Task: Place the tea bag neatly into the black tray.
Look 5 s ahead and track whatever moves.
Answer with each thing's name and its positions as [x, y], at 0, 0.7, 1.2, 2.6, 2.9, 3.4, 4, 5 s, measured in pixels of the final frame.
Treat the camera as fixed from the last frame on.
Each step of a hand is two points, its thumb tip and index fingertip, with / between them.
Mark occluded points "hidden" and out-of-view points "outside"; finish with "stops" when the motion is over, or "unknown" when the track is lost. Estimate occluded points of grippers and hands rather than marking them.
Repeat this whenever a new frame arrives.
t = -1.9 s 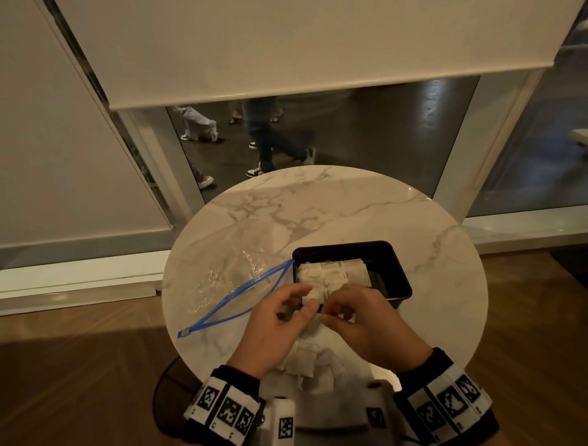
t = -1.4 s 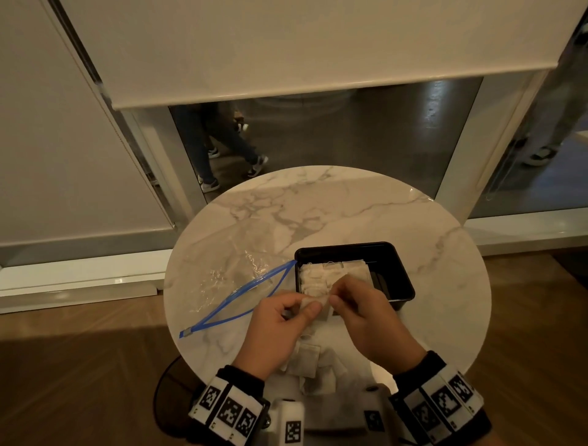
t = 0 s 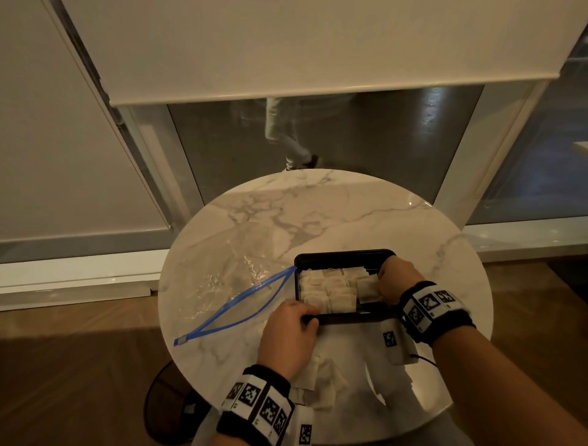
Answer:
white tea bag: hidden hidden [303, 372] [306, 368] [311, 334] [321, 318] [346, 317] [330, 305]
white tea bag: hidden hidden [265, 363] [274, 327] [271, 320] [298, 317] [311, 305] hidden
left hand: [317, 315]/[321, 304] [312, 310]/[313, 297] [278, 315]/[277, 312] [275, 323]/[273, 324] [266, 311]/[275, 304] [311, 305]/[321, 313] [321, 304]/[327, 301] [330, 298]/[337, 309]
right hand: [385, 281]/[382, 284] [378, 282]/[381, 283] [343, 304]/[346, 310] [317, 353]/[316, 355] [326, 329]/[328, 336] [332, 309]/[332, 314] [357, 304]/[359, 310] [340, 312]/[343, 308]

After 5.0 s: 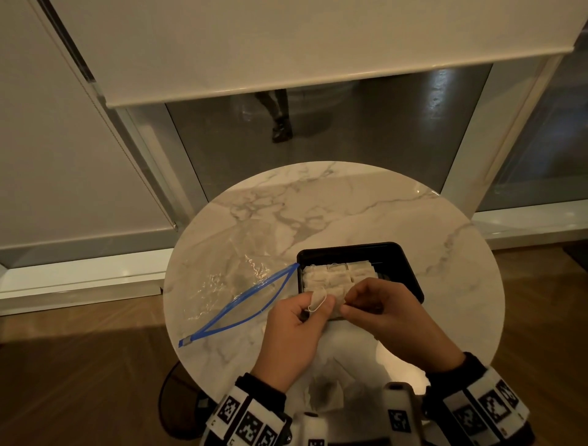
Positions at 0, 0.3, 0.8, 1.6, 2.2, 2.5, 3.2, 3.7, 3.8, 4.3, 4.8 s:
white tea bag: [331, 303] [333, 301] [385, 278] [368, 292] [364, 289] [363, 289] hidden hidden hidden hidden hidden
white tea bag: hidden hidden [300, 297] [298, 300] [298, 300] [298, 299] [325, 318] [362, 277] [348, 300] [325, 321] [326, 312]
left hand: [331, 296]/[339, 306] [325, 290]/[336, 299] [315, 309]/[305, 282] [315, 311]/[304, 283] [316, 311]/[304, 282] [314, 310]/[305, 282] [318, 309]/[312, 274] [299, 295]/[303, 279] [299, 296]/[308, 284] [328, 315]/[338, 321] [324, 315]/[324, 330]
right hand: [342, 310]/[346, 306] [342, 304]/[342, 300] [398, 275]/[395, 277] [386, 286]/[384, 291] [373, 292]/[376, 289] [378, 285]/[375, 280] [334, 305]/[334, 309] [364, 281]/[368, 284] [358, 289]/[360, 292] [335, 310]/[334, 315] [336, 307]/[335, 309]

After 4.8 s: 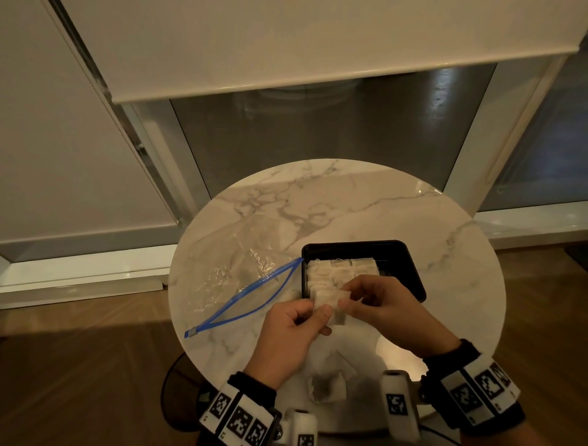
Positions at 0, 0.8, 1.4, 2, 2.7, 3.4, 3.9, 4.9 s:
white tea bag: [331, 304] [389, 270] [373, 291] [372, 294] [369, 295] [368, 293] hidden hidden
white tea bag: hidden hidden hidden hidden hidden hidden [290, 349] [294, 327]
left hand: [328, 307]/[328, 322] [315, 306]/[313, 288] [314, 303]/[316, 296] [312, 304]/[314, 298] [312, 303]/[315, 297] [313, 301]/[314, 291] [290, 323]/[289, 310] [292, 321]/[296, 321]
right hand: [340, 300]/[340, 302] [405, 268]/[401, 265] [390, 287]/[381, 279] [396, 297]/[386, 293] [388, 292]/[377, 289] [389, 288]/[376, 277] [349, 283]/[346, 284] [319, 313]/[320, 311]

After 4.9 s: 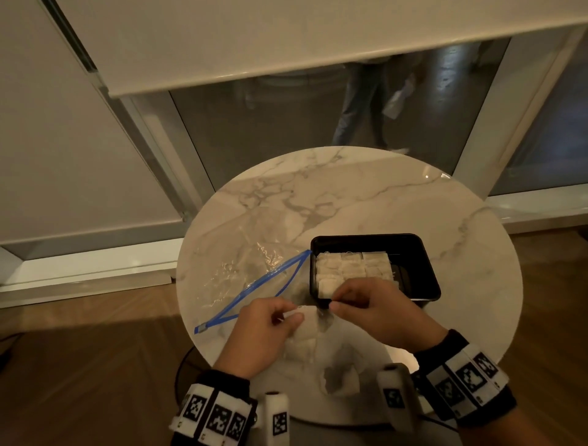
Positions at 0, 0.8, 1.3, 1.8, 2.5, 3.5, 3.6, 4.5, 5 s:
white tea bag: [304, 321] [345, 289] [380, 250] [405, 256] [408, 256] [407, 253] [408, 253] [412, 248] [405, 251]
left hand: [302, 315]/[307, 315] [344, 277]/[346, 274] [376, 243]/[376, 245] [406, 246]/[402, 248] [410, 245]/[402, 237] [409, 238]/[400, 233] [411, 238]/[403, 232] [430, 230]/[423, 232] [330, 276]/[331, 275]
right hand: [330, 306]/[331, 305] [408, 246]/[408, 241] [413, 270]/[418, 251] [437, 270]/[435, 254] [437, 270]/[437, 252] [435, 269]/[430, 257] [434, 270]/[429, 257] [432, 271]/[428, 261] [439, 267]/[440, 255]

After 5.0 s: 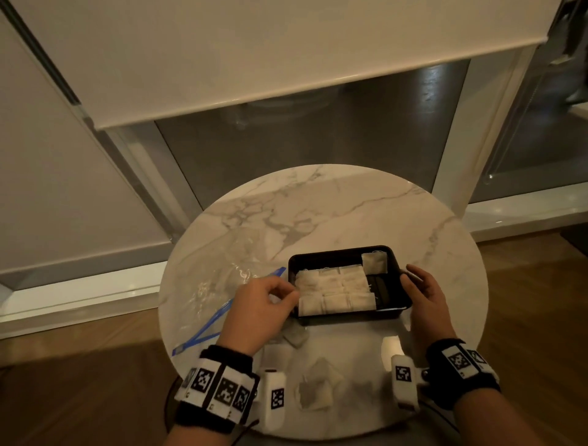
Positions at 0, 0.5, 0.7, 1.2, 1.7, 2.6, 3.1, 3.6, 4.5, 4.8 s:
white tea bag: [323, 372] [323, 372] [323, 371] [321, 367] [320, 365] [320, 306] [330, 298] [330, 321] [378, 276] [381, 272]
white tea bag: [315, 394] [315, 394] [319, 395] [311, 382] [285, 353] hidden hidden hidden hidden hidden
left hand: [297, 292]/[298, 291] [314, 388]/[307, 365] [305, 383]/[301, 366] [306, 385]/[302, 363] [283, 350]/[282, 342] [315, 308]/[317, 300] [311, 295]/[306, 276] [330, 310]/[335, 298] [321, 308]/[322, 302] [324, 309]/[326, 304]
right hand: [405, 278]/[406, 266] [352, 297]/[350, 305] [325, 352]/[325, 349] [326, 370]/[328, 362] [329, 359]/[329, 361] [328, 311]/[332, 321] [344, 302]/[352, 309] [334, 315]/[338, 321] [394, 273]/[391, 275] [393, 266]/[389, 269]

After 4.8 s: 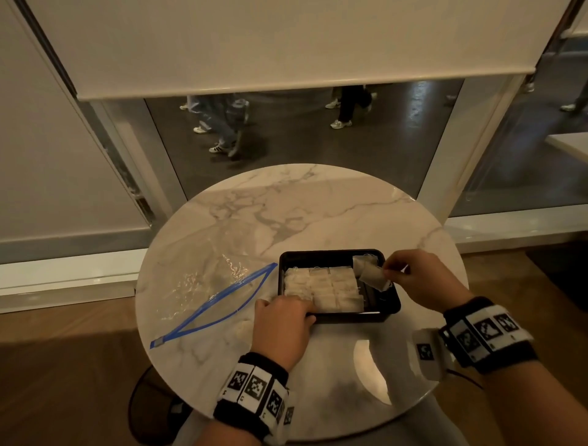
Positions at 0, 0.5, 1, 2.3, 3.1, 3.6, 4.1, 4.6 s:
white tea bag: [374, 275] [364, 271] [361, 271] [362, 274] stops
left hand: [315, 308]/[317, 303] [312, 308]/[318, 303] [312, 309]/[317, 305] [312, 310]/[319, 304] [316, 307]/[316, 299] [245, 314]/[248, 308] [261, 339]/[259, 322] [268, 372]/[263, 340]
right hand: [386, 270]/[382, 272] [371, 261]/[366, 262] [371, 263]/[365, 260] [370, 263]/[367, 261] [363, 259]/[366, 260] [333, 281]/[332, 287] [298, 341]/[297, 343] [323, 298]/[306, 327]

